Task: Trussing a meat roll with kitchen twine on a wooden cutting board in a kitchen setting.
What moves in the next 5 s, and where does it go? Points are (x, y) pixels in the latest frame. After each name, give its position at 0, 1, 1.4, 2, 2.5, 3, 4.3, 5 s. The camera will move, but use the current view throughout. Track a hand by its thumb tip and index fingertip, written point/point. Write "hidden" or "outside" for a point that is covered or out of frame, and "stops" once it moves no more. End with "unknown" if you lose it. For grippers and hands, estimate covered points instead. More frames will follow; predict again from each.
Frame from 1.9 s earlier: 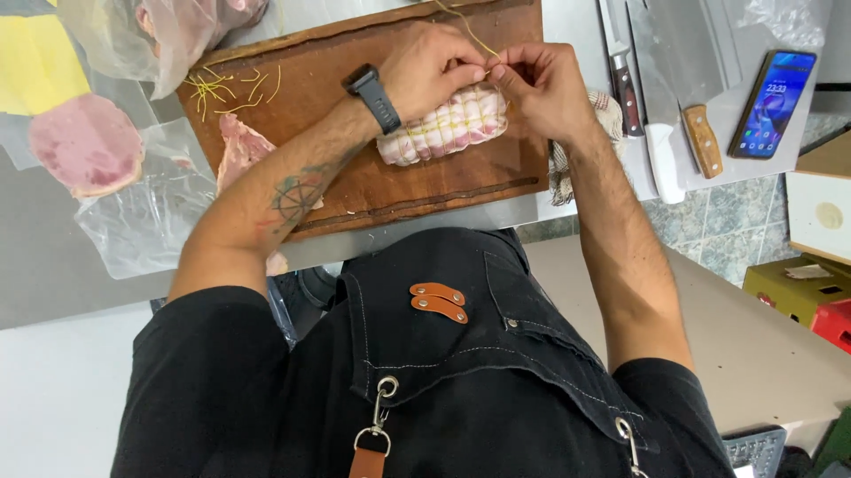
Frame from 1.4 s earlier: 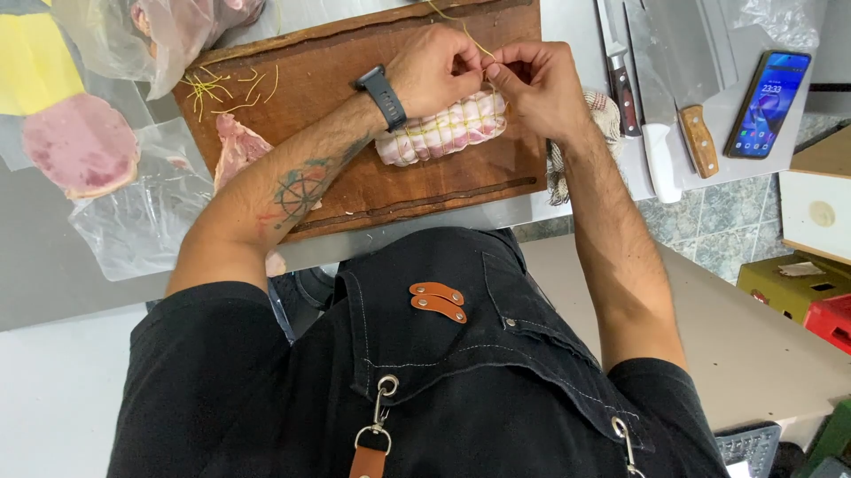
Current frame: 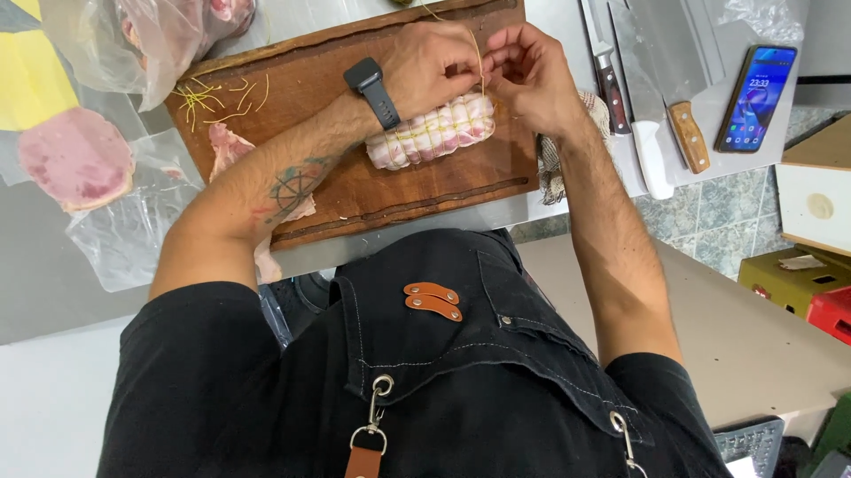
trussed meat roll: (431, 130) (435, 122) (435, 116) (436, 117) (436, 115) (433, 111) (418, 122) (429, 131)
long strand of yellow twine: (477, 53) (463, 67) (450, 70) (453, 61) (452, 60) (445, 63) (456, 78) (450, 81)
left hand: (479, 71)/(474, 77) (477, 107)/(468, 112) (474, 110)/(465, 110) (465, 106)/(459, 108) (470, 100)/(461, 102) (467, 102)/(459, 102) (472, 128)/(469, 136) (471, 125)/(467, 115)
right hand: (482, 79)/(486, 52) (503, 63)/(474, 61) (488, 60)/(477, 67) (488, 60)/(475, 67) (483, 90)/(472, 86) (479, 84)/(481, 79) (493, 102)/(499, 101) (494, 97)/(500, 104)

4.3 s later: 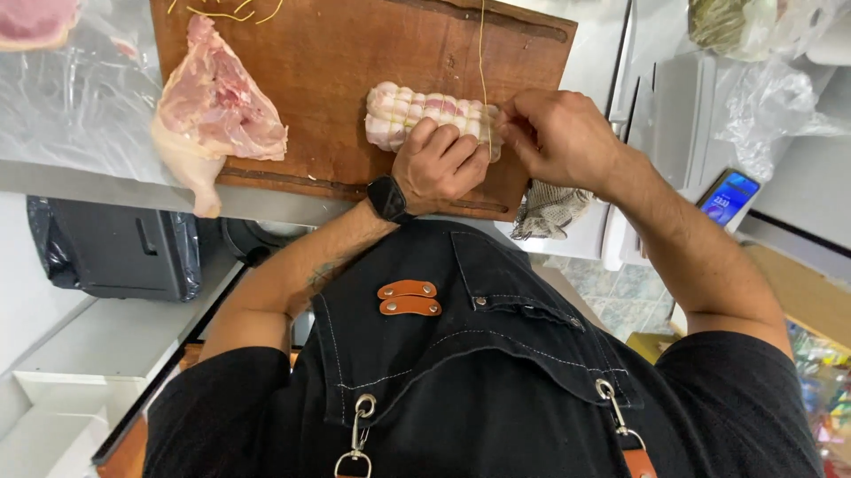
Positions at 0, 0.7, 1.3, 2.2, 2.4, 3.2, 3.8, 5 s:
trussed meat roll: (432, 119) (437, 126) (449, 134) (446, 124) (445, 125) (432, 132) (431, 131) (428, 139)
left hand: (481, 148)/(475, 153) (479, 142)/(480, 131) (485, 155)/(480, 163) (476, 157)/(470, 167) (475, 157)/(468, 168) (481, 144)/(473, 126) (469, 133)/(467, 138) (484, 149)/(487, 166)
right hand: (508, 129)/(514, 131) (512, 125)/(514, 134) (508, 96)/(506, 95) (517, 86)/(520, 84) (517, 91)/(541, 104) (487, 161)/(486, 150) (487, 135)/(490, 136) (495, 127)/(495, 126)

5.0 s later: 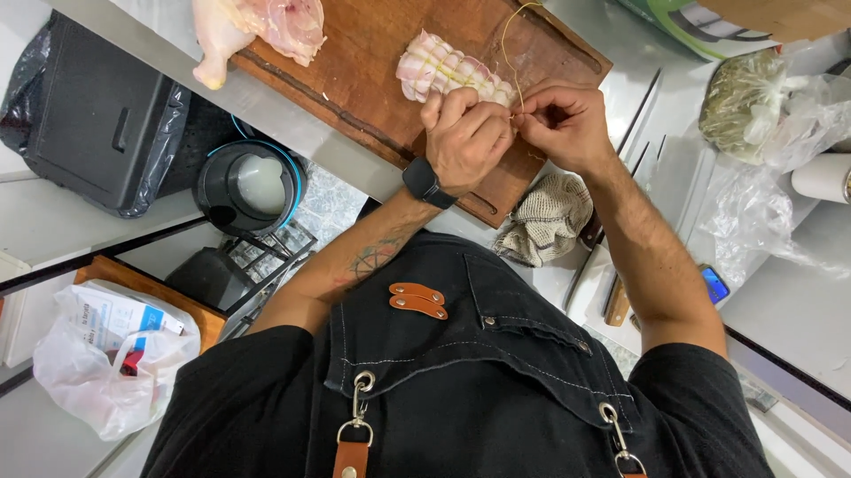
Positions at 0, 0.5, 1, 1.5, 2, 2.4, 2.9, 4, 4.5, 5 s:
trussed meat roll: (455, 82) (456, 81) (455, 80) (454, 80) (455, 81) (457, 82) (458, 82) (466, 85) (468, 85) (472, 89)
left hand: (502, 113)/(498, 134) (499, 123)/(502, 116) (508, 117)/(499, 125) (504, 108)/(499, 127) (506, 118)/(506, 128) (502, 121)/(502, 114) (497, 122)/(504, 117) (487, 124)/(493, 128) stops
right hand: (515, 116)/(516, 112) (514, 116)/(514, 114) (514, 115)/(512, 112) (515, 112)/(514, 108) (514, 111)/(513, 107) (518, 108)/(514, 105) (518, 108)/(514, 105) (527, 90)/(522, 93) (529, 85)/(523, 84) (550, 86)/(548, 72)

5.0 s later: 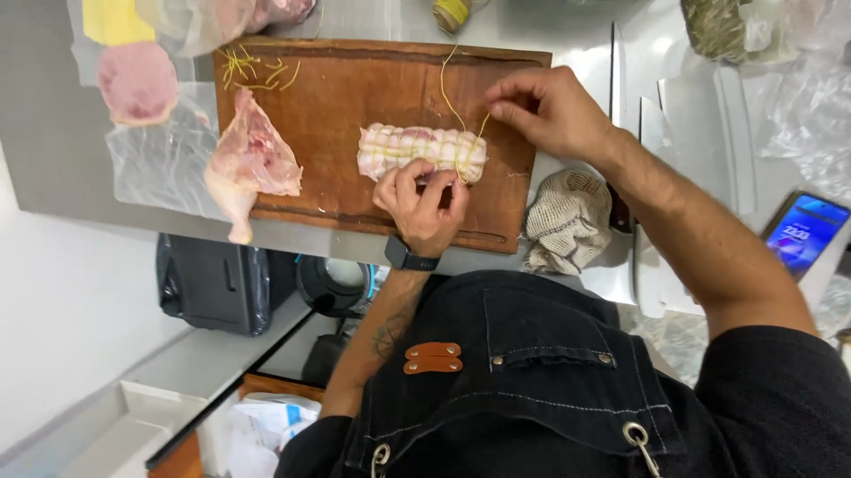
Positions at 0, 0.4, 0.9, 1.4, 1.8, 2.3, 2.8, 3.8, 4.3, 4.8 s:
long strand of yellow twine: (456, 116) (462, 116) (463, 120) (450, 120) (446, 117) (449, 117) (430, 97) (453, 116) (461, 115) (462, 118)
left hand: (448, 174)/(454, 178) (449, 175)/(457, 176) (448, 171)/(456, 175) (456, 162)/(455, 161) (451, 145)/(446, 152) (429, 148)/(426, 152) (450, 130)/(449, 141) (471, 163)/(469, 154) (467, 153)/(465, 166) (475, 153)/(474, 158)
right hand: (492, 113)/(484, 102) (498, 132)/(478, 116) (475, 166)/(474, 167) (467, 174)/(465, 163) (461, 176)/(465, 165) (464, 173)/(467, 161) (463, 163)/(463, 158) (470, 157)/(462, 156) (467, 156)/(463, 156) (470, 148)/(469, 146)

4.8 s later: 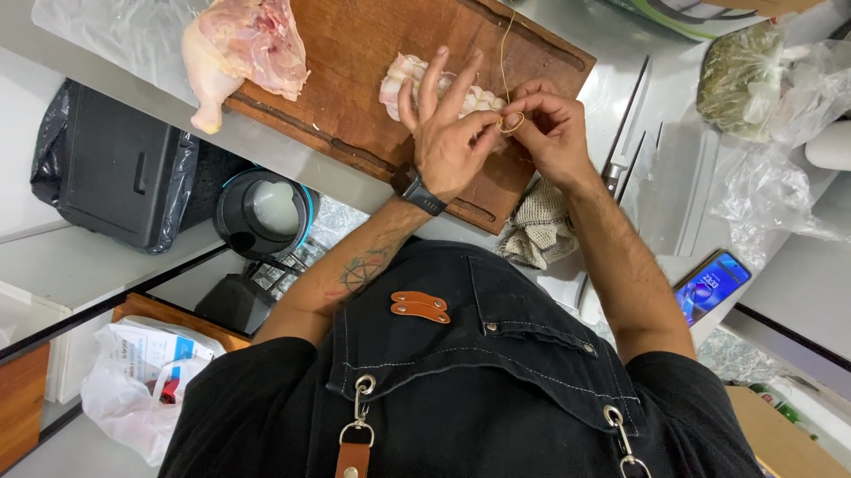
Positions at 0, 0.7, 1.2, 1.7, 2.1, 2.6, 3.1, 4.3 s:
long strand of yellow twine: (505, 82) (505, 82) (507, 66) (513, 23) (483, 30) (475, 30) hidden hidden
white-handled chef's knife: (617, 215) (617, 215) (617, 215) (617, 215) (633, 216) (620, 244) (505, 171) (489, 157)
left hand: (500, 124)/(500, 127) (472, 149)/(467, 155) (464, 147)/(452, 148) (506, 116)/(533, 113) (474, 131)/(465, 111) (472, 99)/(463, 110) (512, 99)/(499, 91) (504, 115)/(494, 109)
right hand: (505, 114)/(504, 111) (502, 105)/(500, 109) (507, 124)/(508, 115) (584, 218)/(604, 201) (587, 230)/(605, 208) (586, 288)/(614, 267) (494, 199)/(529, 164) (476, 185)/(507, 149)

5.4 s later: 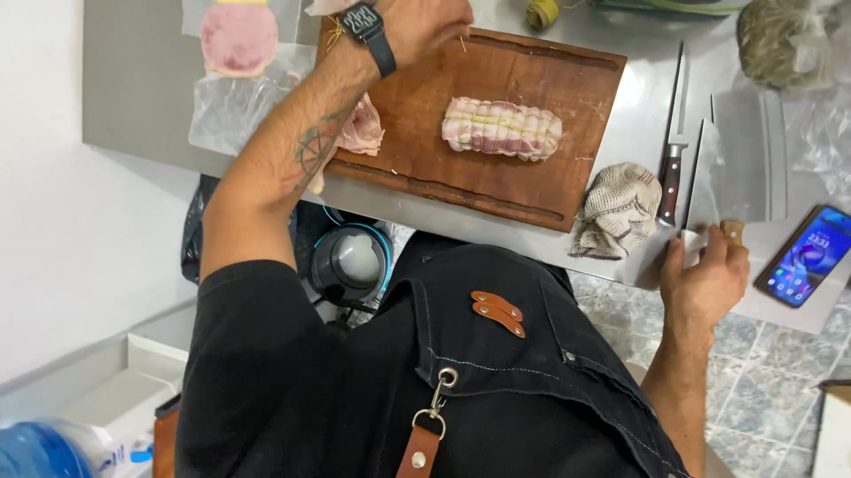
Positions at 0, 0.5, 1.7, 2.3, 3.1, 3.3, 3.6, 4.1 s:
long strand of yellow twine: (463, 42) (509, 64) (487, 51) (571, 114) (491, 172) (467, 171) (465, 167) (456, 165)
left hand: (467, 27)/(461, 25) (520, 63)/(506, 55) (496, 73)/(491, 55) (552, 81)/(540, 81) (527, 111)/(516, 86) (491, 102)/(480, 81) (486, 90)/(470, 75) (477, 82)/(466, 78)
right hand: (678, 240)/(712, 225) (498, 67)/(497, 69) (481, 47)/(468, 68) (592, 153)/(587, 152) (475, 201)/(475, 207) (463, 209)/(455, 207) (466, 203)/(460, 203) (444, 184)/(444, 190)

